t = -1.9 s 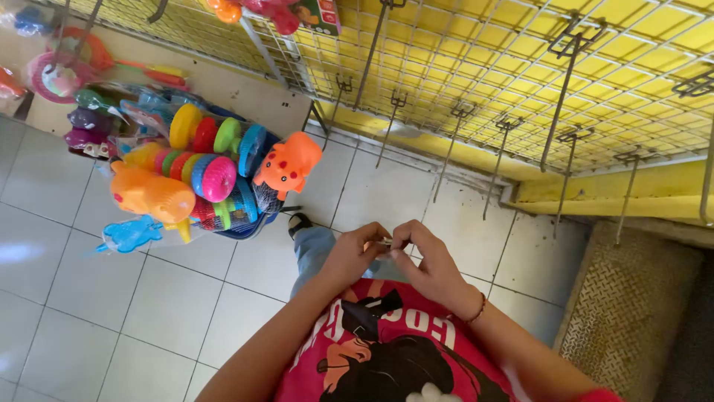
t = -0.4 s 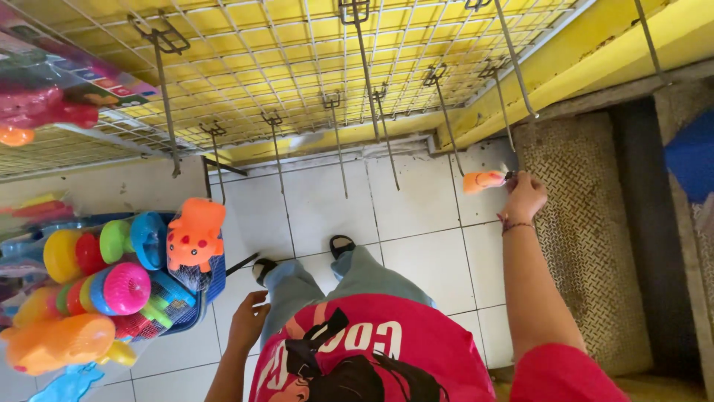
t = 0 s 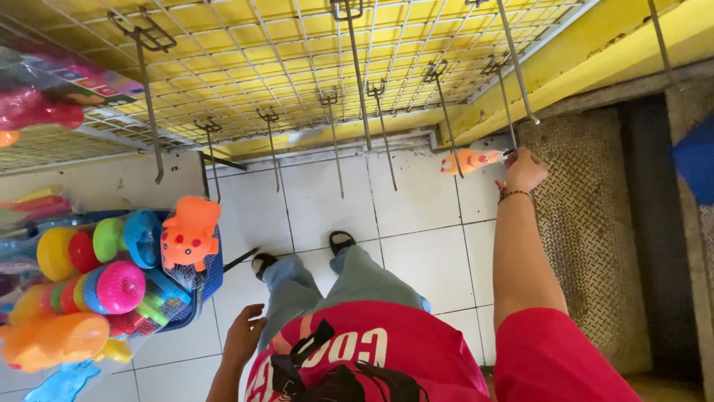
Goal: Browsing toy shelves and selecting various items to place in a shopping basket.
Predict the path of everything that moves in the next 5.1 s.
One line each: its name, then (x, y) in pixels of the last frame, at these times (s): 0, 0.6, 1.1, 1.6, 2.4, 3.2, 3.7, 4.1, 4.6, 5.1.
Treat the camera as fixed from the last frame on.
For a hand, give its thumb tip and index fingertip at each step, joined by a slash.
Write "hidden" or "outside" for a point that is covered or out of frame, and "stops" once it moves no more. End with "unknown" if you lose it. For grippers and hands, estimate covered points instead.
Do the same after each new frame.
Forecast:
slim orange toy in plastic bag: (469, 162) (479, 173) (470, 169) (479, 174) (468, 156) (476, 132) stops
orange Pikachu toy: (190, 232) (190, 232) (190, 232) (190, 232) (190, 232) (190, 232) (218, 211) (223, 215) (209, 233) (221, 226)
left hand: (264, 319)/(262, 305) (267, 324)/(264, 312) (270, 321)/(266, 307) (270, 321)/(268, 308) (270, 323)/(268, 310) (265, 304)/(262, 288) (241, 236)/(204, 211) (245, 240)/(215, 212) (240, 257)/(206, 238) (228, 242)/(222, 232)
right hand: (523, 147)/(518, 150) (521, 162)/(521, 163) (529, 164)/(529, 165) (524, 161)/(524, 164) (514, 130)/(517, 142) (554, 104)/(556, 97) (560, 216)/(562, 205) (439, 257)/(442, 246) (328, 269)/(313, 251) (348, 264)/(332, 266)

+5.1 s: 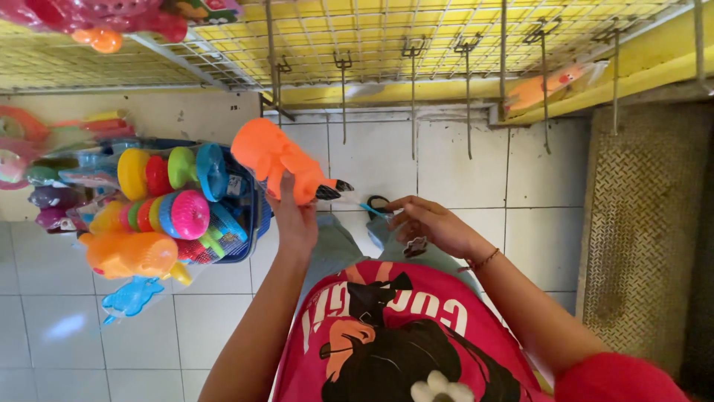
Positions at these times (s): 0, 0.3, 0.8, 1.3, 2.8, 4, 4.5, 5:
orange Pikachu toy: (279, 160) (277, 162) (390, 197) (526, 180) (526, 125) stops
yellow Pikachu toy: (131, 254) (131, 254) (131, 254) (131, 254) (131, 254) (67, 275) (23, 328) (261, 248)
left hand: (286, 177)/(275, 169) (280, 174)/(269, 165) (354, 191)/(374, 201) (356, 207)/(356, 204) (340, 235)/(336, 228) (134, 238)/(95, 278) (124, 295)/(71, 326) (286, 279)/(263, 254)
right hand: (408, 206)/(388, 209) (418, 225)/(407, 220) (481, 243)/(472, 253) (576, 174)/(572, 164) (617, 93)/(602, 96) (375, 202)/(371, 187) (335, 205)/(328, 198) (335, 174)/(323, 165)

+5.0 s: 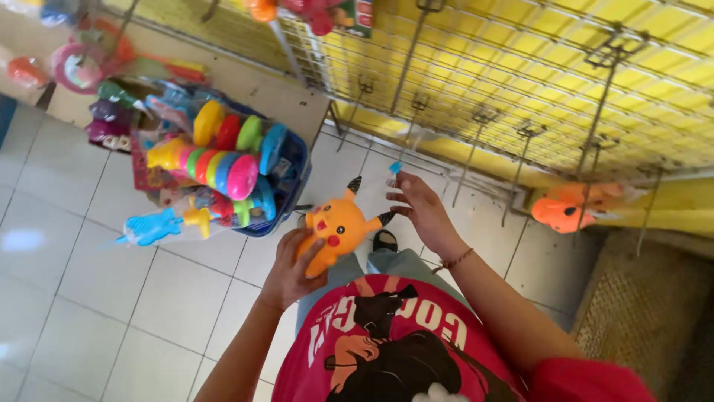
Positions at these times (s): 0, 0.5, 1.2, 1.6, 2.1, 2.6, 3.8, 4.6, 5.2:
yellow Pikachu toy: (335, 229) (380, 227) (517, 225) (530, 235) (553, 215) (544, 169) stops
rainbow ring stacker with duck top: (207, 166) (207, 166) (207, 166) (207, 166) (207, 166) (207, 166) (215, 172) (288, 219) (402, 244)
left hand: (323, 270)/(320, 237) (353, 264)/(370, 242) (361, 257)/(378, 229) (348, 267)/(358, 231) (353, 275)/(356, 236) (340, 287)/(337, 249) (229, 159)/(181, 179) (310, 233)/(263, 204) (379, 267)/(381, 225)
right hand: (407, 185)/(394, 174) (467, 191)/(462, 191) (505, 242)/(505, 242) (567, 230)/(573, 228) (583, 213)/(584, 211) (599, 165)/(599, 162) (463, 245)/(459, 229) (404, 230)/(395, 224) (438, 208)/(421, 221)

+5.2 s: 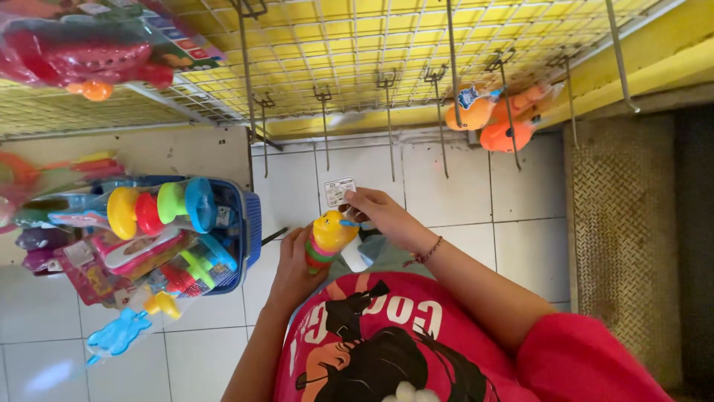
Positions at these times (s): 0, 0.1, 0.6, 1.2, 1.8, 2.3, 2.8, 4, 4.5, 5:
rainbow ring stacker with duck top: (327, 240) (336, 239) (355, 241) (451, 186) (415, 180) (449, 165) (408, 195) (398, 120) (414, 132) (414, 132)
left hand: (326, 267)/(310, 227) (334, 265)/(318, 223) (341, 267)/(334, 224) (329, 271)/(316, 229) (311, 287)/(290, 254) (310, 297)/(287, 269) (308, 297)/(285, 269) (300, 311)/(276, 283) (269, 277)/(251, 258) (154, 274)/(136, 315)
right hand: (351, 193)/(345, 210) (363, 201)/(355, 209) (398, 229)/(394, 225) (456, 204)/(449, 192) (448, 172)/(447, 171) (467, 160)/(464, 155) (436, 192)/(441, 189) (423, 92)/(423, 90) (455, 111)/(465, 88) (423, 223)/(418, 210)

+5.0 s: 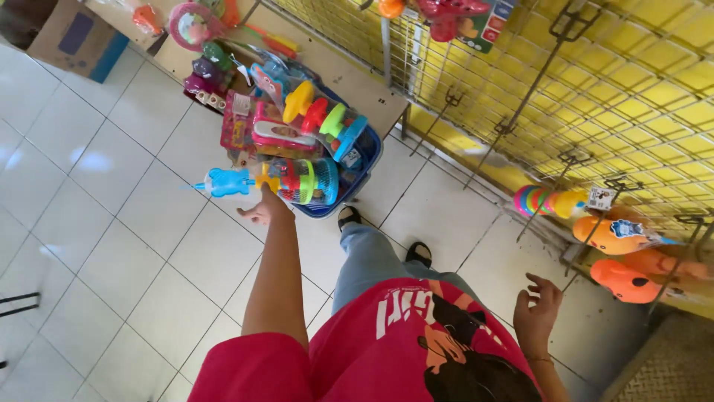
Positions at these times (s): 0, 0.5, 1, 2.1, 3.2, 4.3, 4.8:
ball-drop tower with blue topper: (284, 181) (274, 189) (295, 203) (535, 266) (560, 242) (553, 236) (553, 236)
left hand: (263, 181)/(230, 205) (238, 184)/(234, 187) (269, 186)/(261, 181) (471, 286)/(468, 255) (399, 281)/(400, 256) (321, 207)/(302, 197) (323, 144)/(310, 153)
right hand: (527, 290)/(531, 275) (515, 271)/(510, 259) (471, 245)/(464, 242) (514, 276)/(512, 262) (581, 250)/(581, 247) (595, 313)/(611, 308) (508, 323)/(513, 312)

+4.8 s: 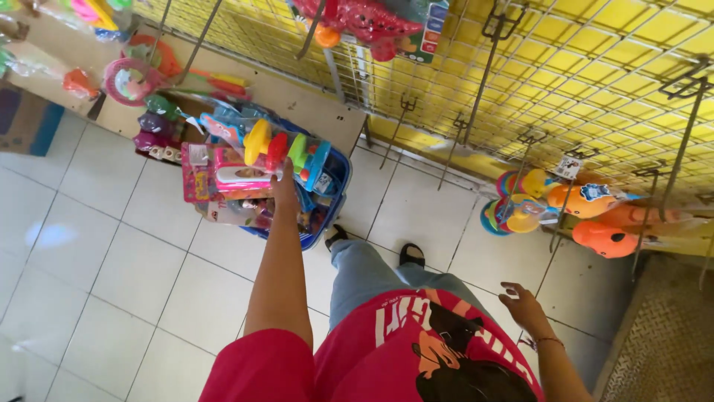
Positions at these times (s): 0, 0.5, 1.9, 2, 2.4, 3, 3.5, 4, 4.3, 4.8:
ball-drop tower with pink-faced topper: (277, 150) (275, 150) (420, 230) (427, 229) (433, 236) (500, 247) (501, 209) (516, 165) (512, 169) (506, 180)
left hand: (286, 160)/(276, 171) (287, 145)/(274, 168) (381, 250)/(362, 217) (385, 248)/(364, 215) (383, 252)/(366, 216) (359, 287)/(345, 247) (362, 302)/(343, 267) (341, 317)/(323, 285) (340, 313)/(322, 281) (287, 227)/(260, 221)
right hand: (500, 296)/(504, 285) (499, 322)/(502, 312) (491, 210)/(486, 209) (502, 214)/(494, 214) (485, 239)/(481, 234) (484, 238)/(483, 235) (506, 210)/(506, 207) (529, 161)/(529, 156) (529, 164)/(534, 149) (537, 246)/(542, 226)

